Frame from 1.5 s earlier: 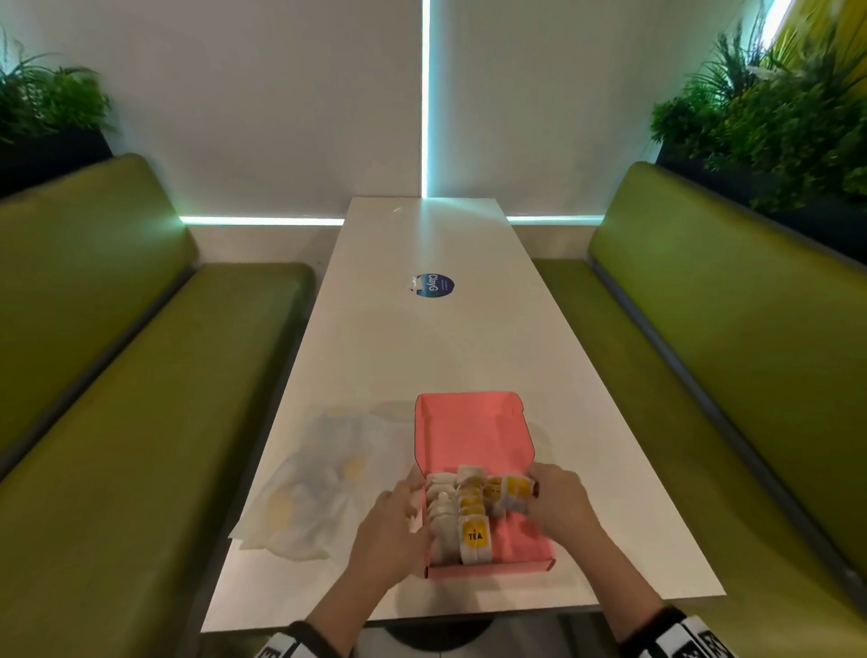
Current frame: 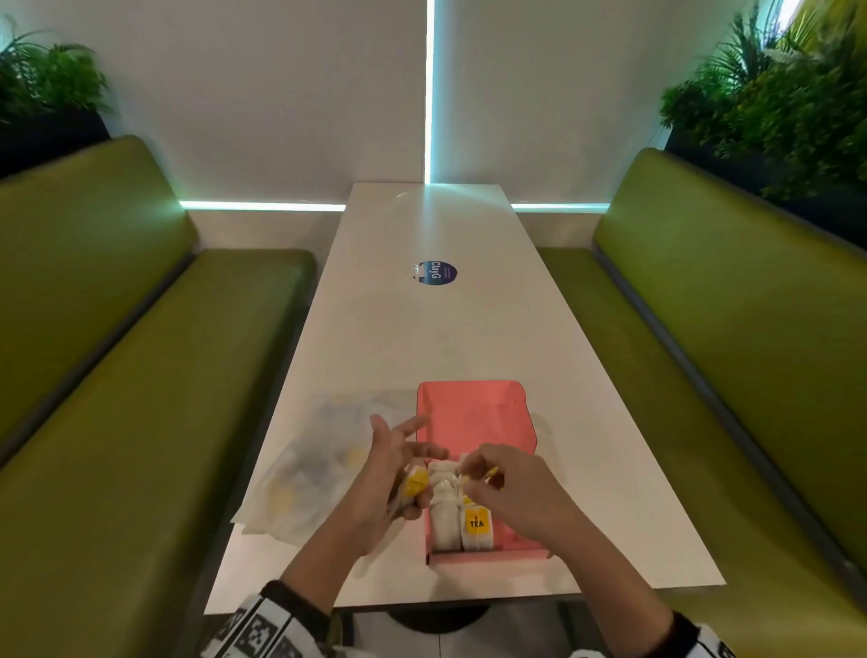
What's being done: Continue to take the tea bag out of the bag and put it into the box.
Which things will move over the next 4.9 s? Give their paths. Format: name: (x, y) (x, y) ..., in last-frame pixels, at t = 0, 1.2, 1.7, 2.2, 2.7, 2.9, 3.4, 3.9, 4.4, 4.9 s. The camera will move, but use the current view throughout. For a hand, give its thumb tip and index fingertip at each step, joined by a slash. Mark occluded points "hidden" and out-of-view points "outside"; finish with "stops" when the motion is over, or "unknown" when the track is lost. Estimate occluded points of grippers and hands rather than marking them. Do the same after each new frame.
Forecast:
tea bag with yellow tag: (410, 488) (455, 461) (439, 446) (461, 446) (462, 450) (466, 450) (472, 452) (471, 445) (472, 445) (464, 456)
left hand: (375, 412)/(434, 416) (454, 465)/(451, 439) (426, 463)/(444, 467) (436, 447)/(447, 452) (435, 447)/(448, 464) (441, 452)/(448, 464) (453, 453)/(454, 445) (473, 453)/(473, 447) (455, 437)/(463, 442) (462, 436)/(461, 423)
right hand: (463, 481)/(456, 473) (453, 483)/(473, 454) (462, 457)/(463, 460) (444, 467)/(446, 454) (452, 466)/(446, 453) (453, 469)/(446, 442) (459, 477)/(460, 457) (460, 458)/(462, 446) (458, 456)/(476, 451) (457, 478)/(463, 447)

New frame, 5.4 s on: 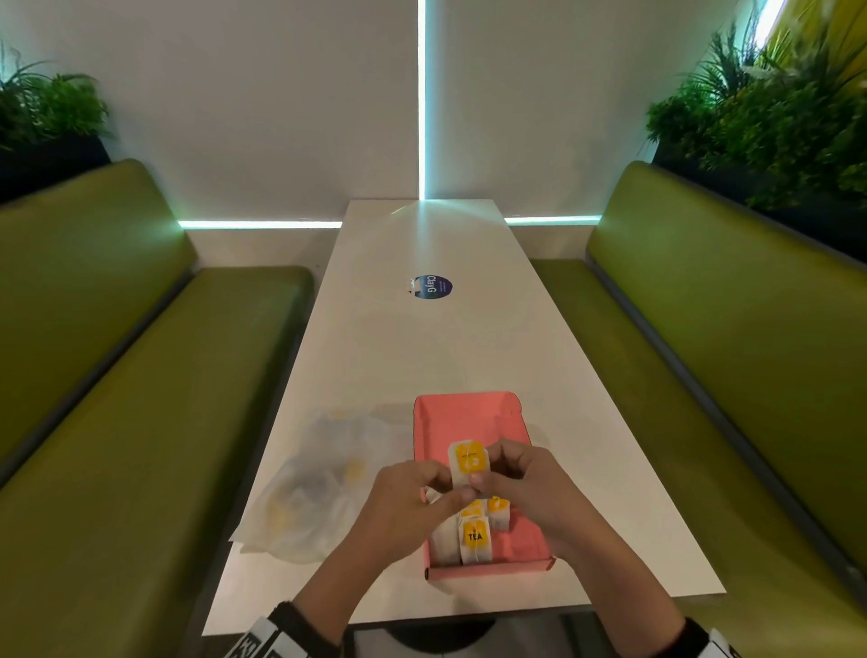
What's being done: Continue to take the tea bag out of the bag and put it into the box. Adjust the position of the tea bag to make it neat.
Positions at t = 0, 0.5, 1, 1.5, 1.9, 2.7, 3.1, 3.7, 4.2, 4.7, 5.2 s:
translucent white plastic bag: (320, 486) (320, 486) (320, 486) (320, 486) (320, 486) (294, 492) (298, 493) (293, 498) (291, 494) (311, 485) (311, 485)
tea bag with yellow tag: (469, 463) (483, 484) (505, 533) (496, 512) stops
tea bag with yellow tag: hidden hidden hidden hidden hidden hidden hidden hidden (353, 471) (433, 445) (413, 477)
left hand: (478, 487)/(467, 487) (481, 497)/(473, 483) (443, 538)/(432, 464) (455, 539)/(438, 467) (452, 541)/(437, 460) (291, 527)/(301, 467) (294, 526)/(304, 458) (291, 530)/(308, 466) (318, 530)/(320, 464) (375, 449)/(385, 440) (410, 439)/(433, 428)
right hand: (467, 476)/(467, 468) (487, 480)/(494, 473) (517, 514)/(511, 518) (508, 490)/(511, 494) (493, 508)/(487, 508) (361, 495)/(357, 491) (308, 514)/(309, 467) (303, 505)/(314, 467) (346, 478)/(350, 456) (414, 453)/(429, 428) (432, 458)/(428, 440)

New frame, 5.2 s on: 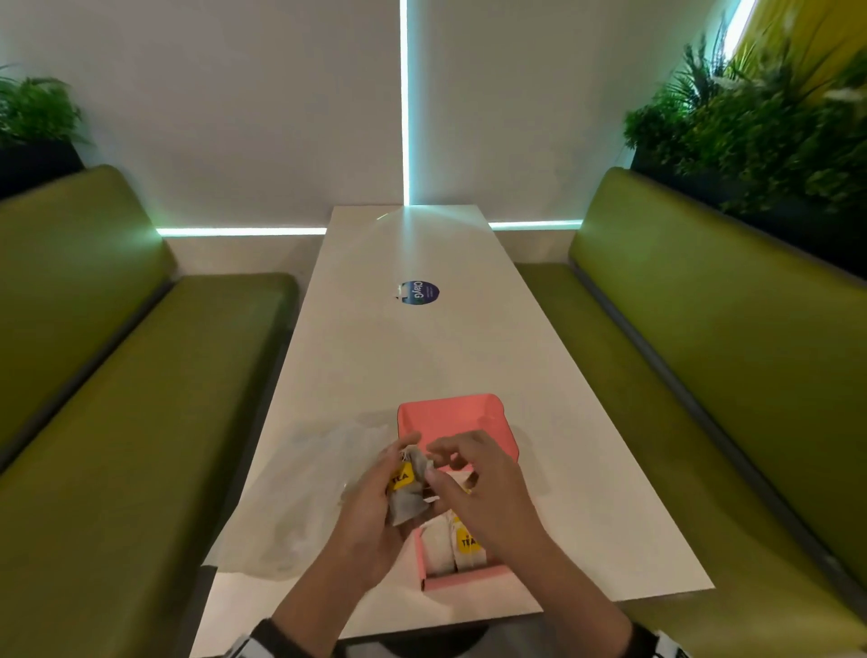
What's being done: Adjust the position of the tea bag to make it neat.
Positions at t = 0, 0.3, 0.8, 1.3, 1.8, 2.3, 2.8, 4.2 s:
tea bag with yellow tag: (406, 486) (405, 490) (418, 479) (456, 469) (448, 481) (432, 464) (449, 474) (446, 484)
crumpled tea bag with yellow tag: hidden hidden hidden (382, 465) (407, 480) (398, 472) (412, 489) (401, 480)
left hand: (402, 447)/(425, 435) (376, 436)/(426, 432) (397, 438)/(422, 440) (415, 454)/(416, 448) (446, 470)/(448, 468) (433, 464)/(431, 457) (442, 479)/(444, 473) (441, 468)/(443, 469)
right hand: (425, 465)/(420, 447) (411, 498)/(413, 472) (430, 474)/(442, 469) (458, 467)/(459, 436) (455, 474)/(454, 462) (455, 468)/(468, 485) (446, 469)/(442, 432) (454, 489)/(458, 491)

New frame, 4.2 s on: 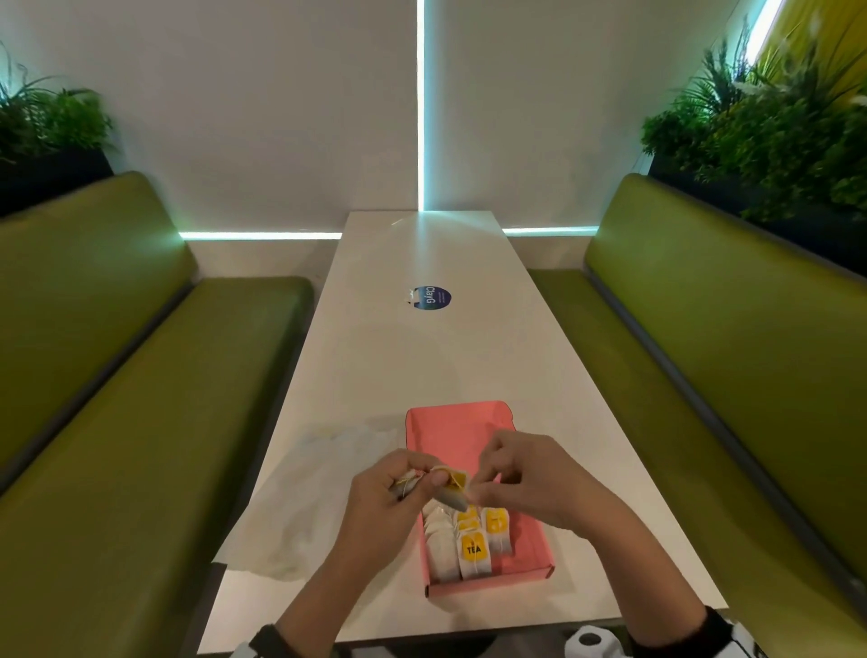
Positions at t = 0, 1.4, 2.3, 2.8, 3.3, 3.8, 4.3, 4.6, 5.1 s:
tea bag with yellow tag: (451, 490) (439, 441) (463, 452) (464, 449) (463, 465) (469, 469) (464, 461) (473, 466) (525, 506)
crumpled tea bag with yellow tag: (406, 484) (386, 445) (424, 483) (425, 495) (413, 472) (423, 473) (419, 465) (428, 469) (416, 508)
left hand: (446, 474)/(448, 475) (421, 429)/(427, 434) (455, 459)/(456, 447) (461, 468)/(454, 456) (450, 453)/(447, 439) (459, 458)/(459, 457) (450, 448)/(448, 445) (461, 453)/(459, 451) (441, 507)/(436, 489)
right hand: (458, 496)/(463, 498) (462, 465)/(474, 456) (464, 473)/(475, 496) (469, 462)/(456, 433) (453, 504)/(461, 472) (462, 497)/(471, 484) (477, 488)/(491, 471) (466, 495)/(484, 464) (520, 514)/(527, 511)

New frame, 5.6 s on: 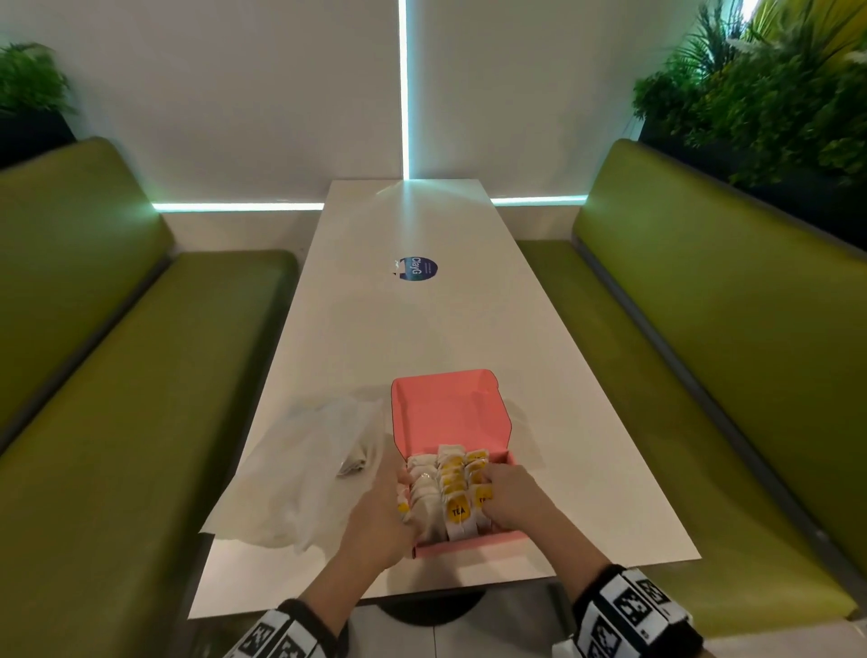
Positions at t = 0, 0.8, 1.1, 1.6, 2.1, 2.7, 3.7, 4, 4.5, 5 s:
tea bag with yellow tag: hidden (426, 485) (442, 457) (449, 460) (454, 449) (451, 475) (427, 440) (442, 435) (450, 426) (438, 421)
crumpled tea bag with yellow tag: (402, 501) (418, 469) (400, 475) (418, 472) (387, 451) (413, 471) (393, 454) (395, 453) (400, 453) (393, 437)
left hand: (420, 508)/(414, 475) (452, 510)/(434, 434) (431, 446)/(430, 466) (453, 459)/(458, 467) (419, 427)/(422, 406) (450, 461)/(453, 456) (421, 437)/(420, 435) (424, 437)/(428, 433) (437, 430)/(437, 428) (423, 411)/(427, 413)
right hand: (488, 493)/(483, 484) (434, 485)/(441, 474) (462, 451)/(469, 446) (480, 440)/(463, 428) (457, 444)/(468, 446) (449, 463)/(457, 459) (455, 445)/(454, 450) (440, 435)/(439, 427) (454, 436)/(444, 423) (440, 446)/(448, 429)

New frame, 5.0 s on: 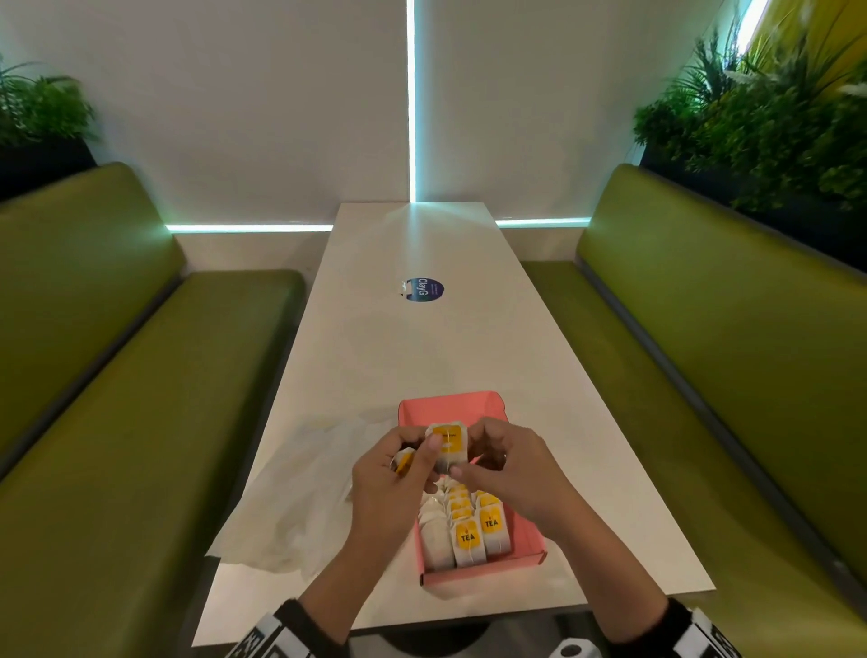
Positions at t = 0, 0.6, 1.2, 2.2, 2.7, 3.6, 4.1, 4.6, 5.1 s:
tea bag with yellow tag: (447, 445) (462, 493) (504, 536) (495, 547) (494, 538) (492, 534) (491, 531) (488, 526) (487, 525)
crumpled tea bag with yellow tag: (402, 461) (419, 499) (399, 536) (403, 537) stops
left hand: (432, 435)/(436, 437) (451, 482)/(451, 485) (427, 533)/(409, 493) (419, 526)/(414, 510) (419, 527)/(414, 510) (421, 531)/(412, 530) (419, 534)/(411, 528) (420, 536)/(414, 537) (420, 534)/(414, 525)
right hand: (450, 470)/(458, 453) (460, 502)/(472, 495) (520, 523)/(514, 525) (499, 525)/(501, 478) (503, 503)/(500, 495) (489, 510)/(491, 515) (492, 516)/(494, 483) (482, 507)/(488, 462) (491, 497)/(493, 471)

